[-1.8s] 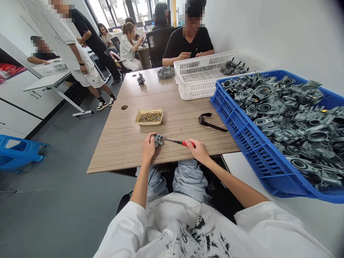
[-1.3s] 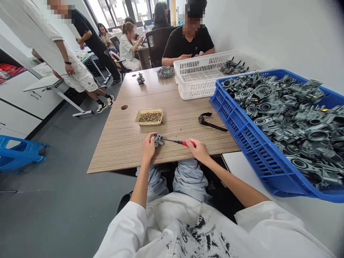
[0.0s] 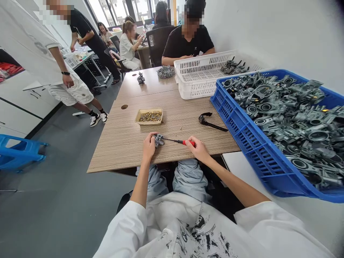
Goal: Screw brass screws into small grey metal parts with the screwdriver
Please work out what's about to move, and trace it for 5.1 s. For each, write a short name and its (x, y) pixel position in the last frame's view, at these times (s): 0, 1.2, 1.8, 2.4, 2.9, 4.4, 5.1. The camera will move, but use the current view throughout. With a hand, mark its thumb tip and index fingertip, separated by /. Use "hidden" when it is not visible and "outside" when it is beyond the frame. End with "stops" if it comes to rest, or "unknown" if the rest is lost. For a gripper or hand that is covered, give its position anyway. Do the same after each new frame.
left hand: (153, 137)/(158, 134) (158, 135)/(157, 137) (162, 139)/(155, 132) (161, 139)/(154, 130) stops
right hand: (186, 141)/(190, 146) (191, 135)/(193, 143) (190, 136)/(193, 143) (189, 138)/(190, 144) (187, 140)/(189, 146) (187, 141)/(189, 144) (184, 146)/(187, 146)

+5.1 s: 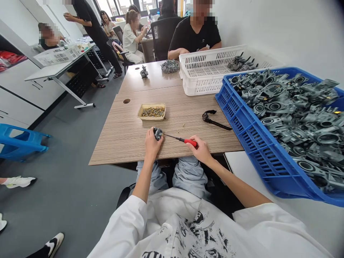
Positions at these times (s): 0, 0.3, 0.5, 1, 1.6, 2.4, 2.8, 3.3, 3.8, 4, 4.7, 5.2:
small grey metal part: (158, 133) (158, 133) (158, 133) (158, 134) (158, 133) (162, 133) (162, 137) (213, 130) outside outside outside hidden
left hand: (161, 136)/(156, 127) (161, 136)/(156, 127) (161, 136)/(156, 127) (161, 136)/(156, 126) (161, 136)/(156, 126) (167, 137)/(156, 123) (151, 131)/(153, 127) (155, 133)/(156, 129) (158, 135)/(158, 131) stops
right hand: (187, 143)/(189, 143) (185, 145)/(189, 146) (185, 146)/(188, 146) (187, 143)/(188, 142) (187, 143)/(189, 144) (184, 137)/(189, 136) (158, 143)/(157, 127) (192, 134)/(210, 115) outside outside outside unknown

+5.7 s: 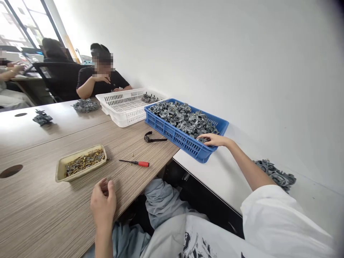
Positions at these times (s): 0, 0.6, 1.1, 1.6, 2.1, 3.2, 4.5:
small grey metal part: (204, 139) (203, 129) (145, 157) (112, 176) (110, 177) (106, 178) (106, 178)
left hand: (111, 181)/(107, 179) (112, 181)/(108, 179) (110, 179)/(110, 177) (120, 174)/(112, 177) (120, 178)/(104, 175) (69, 168)/(71, 165) (77, 154)/(69, 159)
right hand: (203, 145)/(196, 141) (204, 124)/(204, 129) (144, 153)/(142, 152) (113, 169)/(112, 167) (127, 167)/(122, 162) (137, 163)/(133, 158) (136, 164)/(133, 158)

